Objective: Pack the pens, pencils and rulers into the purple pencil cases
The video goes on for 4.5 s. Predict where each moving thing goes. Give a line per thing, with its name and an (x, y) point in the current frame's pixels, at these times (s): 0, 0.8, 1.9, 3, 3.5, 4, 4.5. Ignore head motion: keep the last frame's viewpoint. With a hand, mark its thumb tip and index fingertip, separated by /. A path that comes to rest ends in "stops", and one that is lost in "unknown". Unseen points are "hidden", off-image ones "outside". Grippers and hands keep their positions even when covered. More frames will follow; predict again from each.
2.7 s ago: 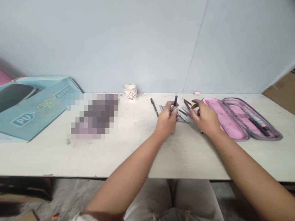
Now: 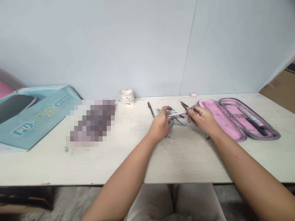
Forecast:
pink and white pen: (180, 114) (181, 114) (198, 106) (191, 114) (259, 89) (243, 113) (244, 118)
grey pen with dark blue tip: hidden hidden (180, 113) (193, 129) (257, 96) (254, 112) (252, 125)
left hand: (168, 119)/(172, 110) (168, 118)/(173, 109) (177, 119)/(176, 118) (195, 118)/(194, 130) (246, 105)/(247, 108) (246, 125)/(242, 117) (181, 118)/(181, 112)
right hand: (187, 111)/(186, 113) (186, 113)/(186, 115) (198, 102)/(201, 101) (194, 106)/(185, 112) (253, 92)/(243, 95) (241, 113)/(245, 113) (206, 112)/(205, 111)

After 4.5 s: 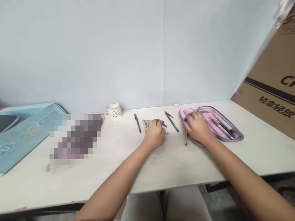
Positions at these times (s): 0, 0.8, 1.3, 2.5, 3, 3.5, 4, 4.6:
short black lead tube: (164, 125) (160, 127) (219, 124) hidden hidden hidden hidden hidden
patterned pencil: (186, 138) hidden hidden (183, 132) (162, 129) (164, 128) (194, 109) (192, 108)
black pen with gold tip: (173, 123) (173, 123) (173, 123) (159, 123) (160, 128) stops
left hand: (164, 128)/(165, 123) (163, 129)/(163, 129) (210, 136)/(209, 127) (168, 135)/(168, 133) (157, 124)/(160, 128) (159, 121)/(161, 123) (176, 103)/(176, 103) (173, 104)/(174, 104)
right hand: (185, 122)/(186, 121) (163, 132)/(163, 129) (217, 124)/(220, 123) (181, 137)/(184, 137) (163, 135)/(164, 131) (167, 132)/(166, 128) (199, 111)/(196, 111) (197, 111)/(194, 110)

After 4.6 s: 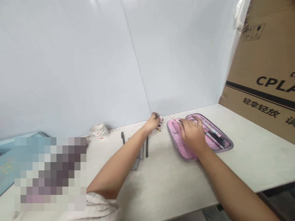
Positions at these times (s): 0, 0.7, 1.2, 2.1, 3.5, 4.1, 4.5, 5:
patterned pencil: (178, 122) (149, 144) (143, 145) (148, 148) (152, 155) (153, 150) (154, 154) (153, 151)
small pink pencil sharpener: (161, 119) (138, 140) (139, 146) (144, 149) (150, 154) (150, 151) (151, 154) (149, 151)
left hand: (159, 119)/(161, 118) (130, 136)/(135, 135) (131, 144)/(134, 143) (141, 154)/(144, 149) (147, 158)/(151, 152) (147, 156)/(150, 151) stops
right hand: (180, 125)/(179, 124) (155, 149)/(153, 147) (149, 148)/(148, 148) (153, 148)/(150, 148) (150, 150)/(157, 160) (156, 152)/(154, 153) (153, 151)/(157, 161) (157, 151)/(154, 151)

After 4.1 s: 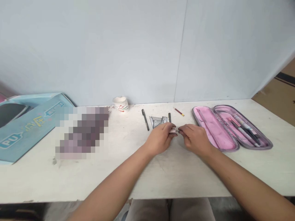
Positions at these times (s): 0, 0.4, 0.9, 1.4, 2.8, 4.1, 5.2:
patterned pencil: (179, 130) (180, 134) (178, 131) (178, 130) (182, 128) (222, 118) hidden
small pink pencil sharpener: (174, 130) (174, 133) (172, 130) (171, 130) (172, 130) (194, 125) (95, 103)
white paper cup: (121, 104) (121, 104) (121, 104) (121, 104) (121, 104) (121, 104) (118, 121)
left hand: (174, 134)/(176, 130) (176, 136)/(177, 131) (174, 134)/(175, 130) (173, 134)/(174, 129) (177, 134)/(177, 129) (199, 130)/(199, 124) (94, 107)/(97, 104)
right hand: (183, 133)/(179, 133) (180, 131)/(182, 140) (183, 132)/(178, 131) (179, 130)/(178, 132) (181, 130)/(175, 119) (222, 118)/(222, 118) (118, 122)/(117, 122)

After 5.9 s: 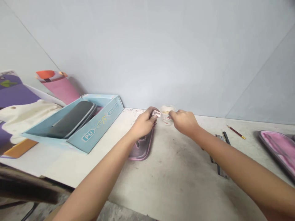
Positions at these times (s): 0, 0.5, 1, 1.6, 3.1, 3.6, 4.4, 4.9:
small pink pencil sharpener: (156, 114) (167, 119) (232, 121) (169, 122) outside hidden hidden outside
short red pencil: (236, 132) (236, 132) (236, 132) (236, 132) (236, 132) (238, 127) (280, 140) outside
white paper cup: (167, 115) (168, 111) (167, 107) stops
left hand: (157, 117)/(161, 115) (167, 121)/(170, 117) (231, 124)/(231, 119) (172, 124)/(173, 120) outside (244, 121)/(245, 120) outside/(293, 146) outside
right hand: (175, 118)/(171, 117) (178, 114)/(175, 113) (233, 122)/(228, 122) (182, 104)/(180, 105) outside (274, 125)/(267, 126) outside outside

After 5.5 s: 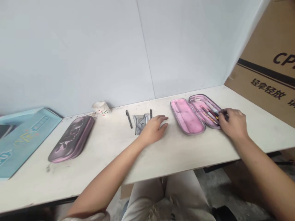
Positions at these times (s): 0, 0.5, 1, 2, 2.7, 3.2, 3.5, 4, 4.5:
black pen with gold tip: (151, 114) (151, 114) (155, 117) (150, 118) (145, 122) (143, 122) (145, 119) (146, 123) (146, 121)
left hand: (168, 125)/(169, 119) (138, 129)/(141, 124) (144, 128)/(146, 120) (142, 125)/(139, 128) (139, 123)/(143, 119) (139, 123)/(143, 120) (139, 128)/(135, 115) (143, 131)/(139, 115) (136, 124)/(139, 123)
right hand: (221, 115)/(220, 114) (154, 123)/(159, 121) (160, 120)/(164, 118) (158, 118)/(157, 117) (153, 124)/(153, 123) (153, 123)/(151, 122) (156, 120)/(154, 118) (155, 122)/(153, 121) (158, 118)/(156, 119)

